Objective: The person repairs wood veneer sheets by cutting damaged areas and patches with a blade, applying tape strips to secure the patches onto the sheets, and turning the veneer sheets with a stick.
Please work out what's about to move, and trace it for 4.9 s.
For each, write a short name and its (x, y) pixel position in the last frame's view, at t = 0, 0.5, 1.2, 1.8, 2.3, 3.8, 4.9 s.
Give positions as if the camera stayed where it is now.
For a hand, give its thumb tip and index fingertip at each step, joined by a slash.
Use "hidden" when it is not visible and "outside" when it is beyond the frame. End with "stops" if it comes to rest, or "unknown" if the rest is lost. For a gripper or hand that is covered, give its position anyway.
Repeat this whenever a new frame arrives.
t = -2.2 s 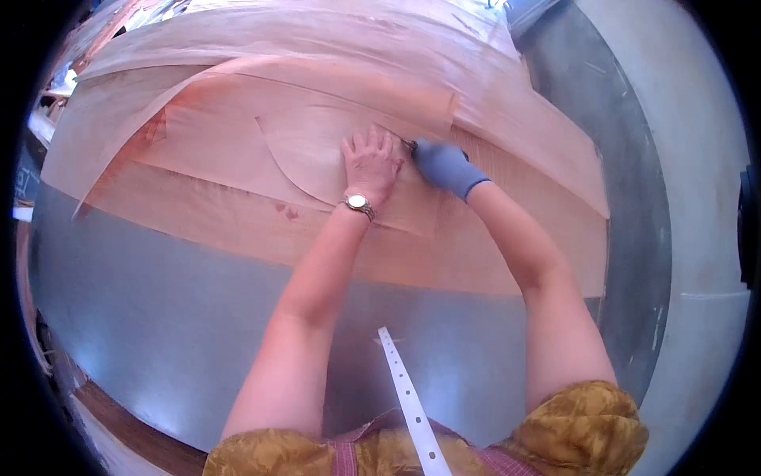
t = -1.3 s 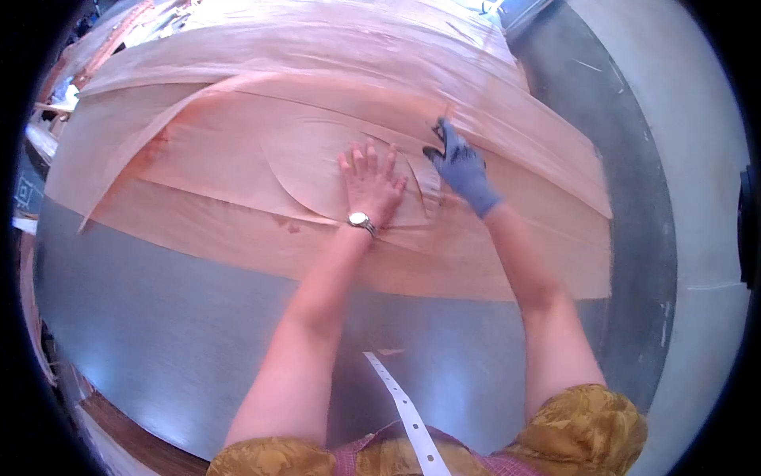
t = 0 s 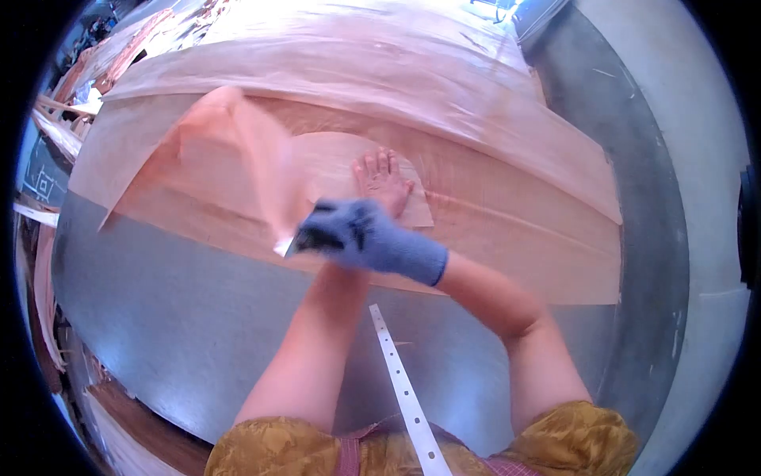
small cutting blade: (293, 245) (536, 413) (510, 333) (420, 147) (433, 158) (466, 204) (356, 198)
veneer offcut with cutouts: (226, 137) (239, 152) (239, 152) (239, 152) (239, 152) (253, 150) (214, 161)
leaf-shaped veneer patch: (347, 173) (359, 170) (360, 169) (354, 157) (355, 160) (355, 172) (355, 172)
white perforated tape strip: (404, 390) (439, 457) (432, 418) (401, 219) (431, 222) (467, 274) (390, 248)
left hand: (407, 185)/(391, 154) (410, 183)/(391, 153) (410, 182)/(388, 150) (410, 181)/(391, 138) (413, 188)/(399, 147) (312, 220)/(306, 200) (330, 229)/(323, 213)
right hand: (319, 244)/(308, 233) (495, 428)/(437, 422) (467, 346)/(421, 350) (402, 152)/(401, 160) (426, 169)/(434, 171) (457, 218)/(459, 227) (352, 211)/(360, 209)

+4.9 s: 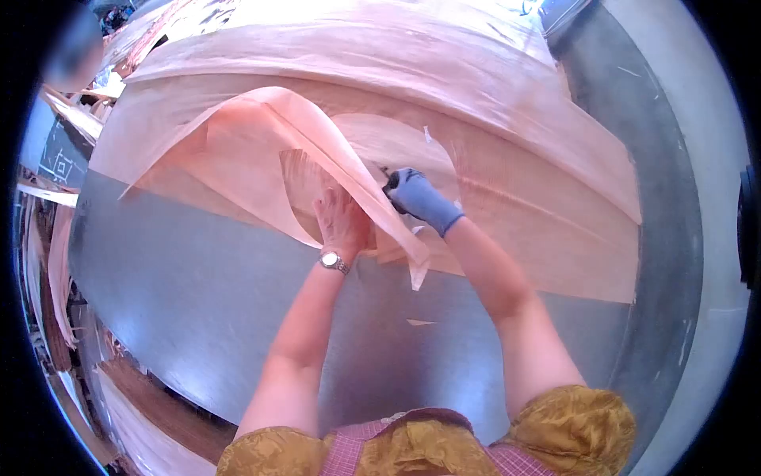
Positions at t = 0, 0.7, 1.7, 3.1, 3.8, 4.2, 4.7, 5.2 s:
small cutting blade: (389, 178) (527, 254) (382, 144) (390, 176) (386, 151) (391, 96) (347, 104) (351, 98)
veneer offcut with cutouts: (250, 137) (273, 165) (210, 245) stops
leaf-shaped veneer patch: (392, 149) (392, 149) (392, 149) (386, 175) (379, 160) stops
damaged reddish veneer piece: hidden hidden (324, 161) (363, 139) (226, 66) (198, 157) stops
white perforated tape strip: (417, 230) (502, 260) (370, 211) (383, 180) (382, 156) (361, 172) (354, 150) hidden
left hand: (363, 207)/(356, 191) (313, 197)/(323, 192) (314, 141)/(320, 137) (339, 158)/(353, 134) (199, 116)/(203, 114) (318, 156)/(306, 136) (324, 140)/(324, 127) (325, 132)/(331, 119)
right hand: (384, 191)/(392, 190) (508, 267)/(505, 265) (361, 162)/(369, 161) (388, 188)/(389, 174) (380, 163)/(384, 147) (374, 111)/(376, 111) (333, 111)/(333, 113) (353, 115)/(362, 113)

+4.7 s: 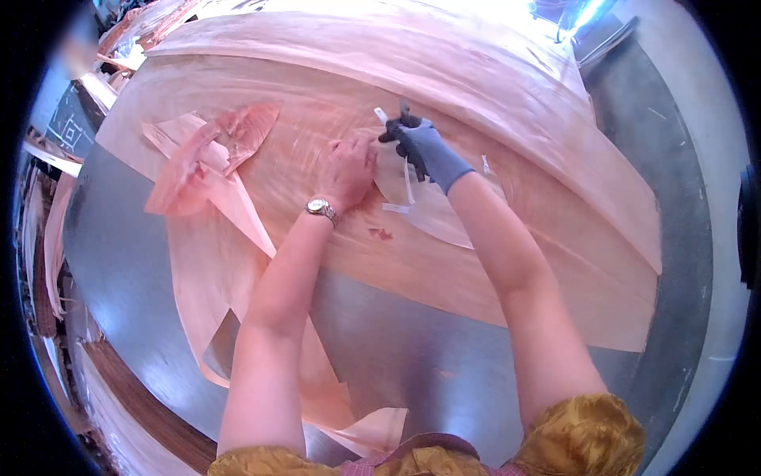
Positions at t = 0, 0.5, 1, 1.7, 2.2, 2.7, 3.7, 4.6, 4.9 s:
small cutting blade: (404, 115) (408, 110) (502, 423) outside outside (65, 355) hidden (94, 89) (135, 57)
veneer offcut with cutouts: (218, 262) (218, 262) (251, 317) (147, 451) (141, 450) (68, 386) (31, 191) (97, 65) (131, 35)
damaged reddish veneer piece: (212, 149) (212, 149) (212, 149) (90, 356) (108, 442) hidden hidden hidden hidden
left hand: (372, 156)/(373, 139) (372, 145)/(379, 130) (252, 231)/(207, 204) (121, 461)/(124, 453) (100, 439)/(95, 430) unknown
right hand: (387, 122)/(385, 123) (408, 130)/(418, 130) (489, 441)/(484, 435) outside outside (68, 366)/(73, 362) unknown

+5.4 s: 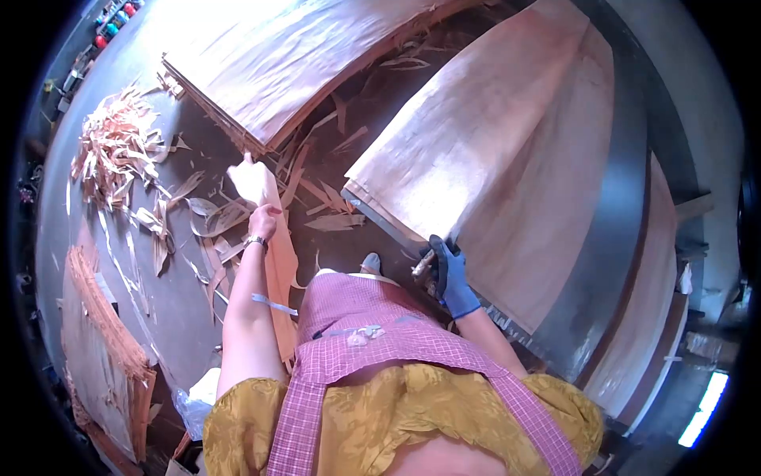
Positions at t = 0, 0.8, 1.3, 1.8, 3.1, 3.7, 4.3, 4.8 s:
small cutting blade: (459, 228) (452, 102) (586, 142) (618, 326) hidden hidden hidden hidden
veneer offcut with cutouts: (276, 244) (334, 136) (344, 117) (405, 118) (574, 288) (587, 296) (590, 295) (598, 301)
long wooden stick: (423, 264) (400, 148) (547, 194) (576, 364) (603, 352) (586, 370) (595, 369) (600, 377)
large veneer sheet with hole: (470, 125) (412, 82) (447, 77) (572, 168) (605, 233) (630, 268) (624, 273) (618, 269)
left hand: (268, 217)/(277, 210) (340, 185)/(336, 165) (338, 172)/(340, 161) (390, 184)/(403, 169) (553, 326)/(555, 321) (563, 331)/(563, 325) (564, 330)/(563, 327) (573, 336)/(573, 331)
right hand: (433, 239)/(431, 245) (432, 112)/(426, 128) (567, 155)/(552, 157) (607, 322)/(605, 340) (592, 366)/(584, 369) (584, 372)/(583, 373) (590, 372)/(588, 374) (597, 381)/(597, 384)

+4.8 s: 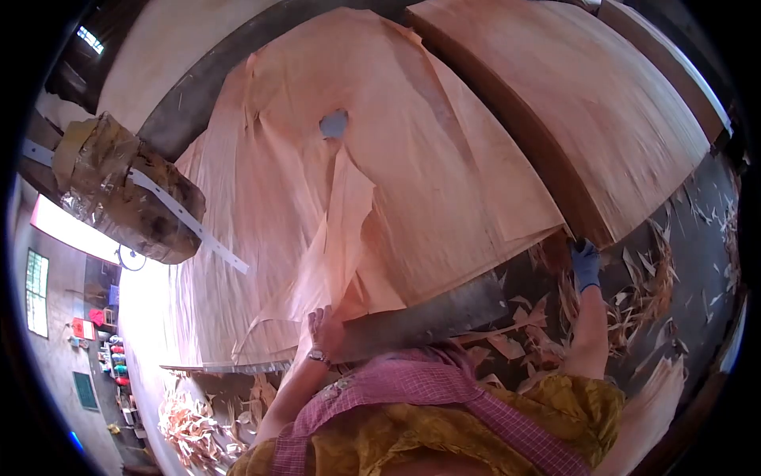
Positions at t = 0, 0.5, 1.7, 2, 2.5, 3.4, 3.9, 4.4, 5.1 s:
small cutting blade: hidden hidden (505, 123) (463, 140) (411, 63) (300, 53) (338, 84) (343, 86) (324, 130)
veneer offcut with cutouts: (327, 262) (337, 263) (462, 164) (449, 171) (426, 96) (281, 72) (324, 124) (320, 122) (335, 139)
long wooden stick: (570, 233) (534, 279) hidden hidden hidden hidden hidden hidden hidden
large veneer sheet with hole: (375, 173) (362, 171) (337, 172) stops
left hand: (339, 320)/(339, 313) (351, 326)/(347, 324) (482, 190)/(475, 184) (476, 180)/(474, 178) (422, 136)/(419, 132) (288, 90)/(285, 87) (350, 127)/(344, 128) (338, 120)/(322, 130) (356, 130)/(365, 133)
right hand: (571, 242)/(580, 241) (539, 305)/(548, 304) (523, 141)/(511, 125) (482, 140)/(465, 147) (419, 57)/(410, 60) (297, 49)/(290, 51) (341, 88)/(337, 95) (343, 85)/(334, 91) (328, 128)/(321, 129)

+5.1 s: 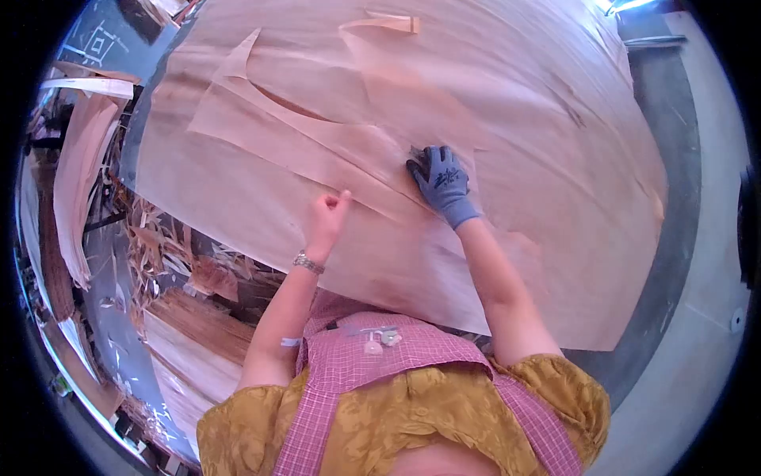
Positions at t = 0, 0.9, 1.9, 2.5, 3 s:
small cutting blade: (417, 156) (415, 158) (417, 152) (392, 158) (332, 144)
veneer offcut with cutouts: (375, 155) (389, 156) (388, 153) (371, 154) (350, 137)
left hand: (352, 194)/(343, 202) (357, 197)/(356, 212) (371, 169)/(348, 129) (327, 144)/(317, 120) (320, 146)/(320, 128)
right hand: (412, 163)/(428, 154) (404, 168)/(426, 155) (413, 163)/(430, 153) (388, 169)/(392, 157) (340, 165)/(346, 153)

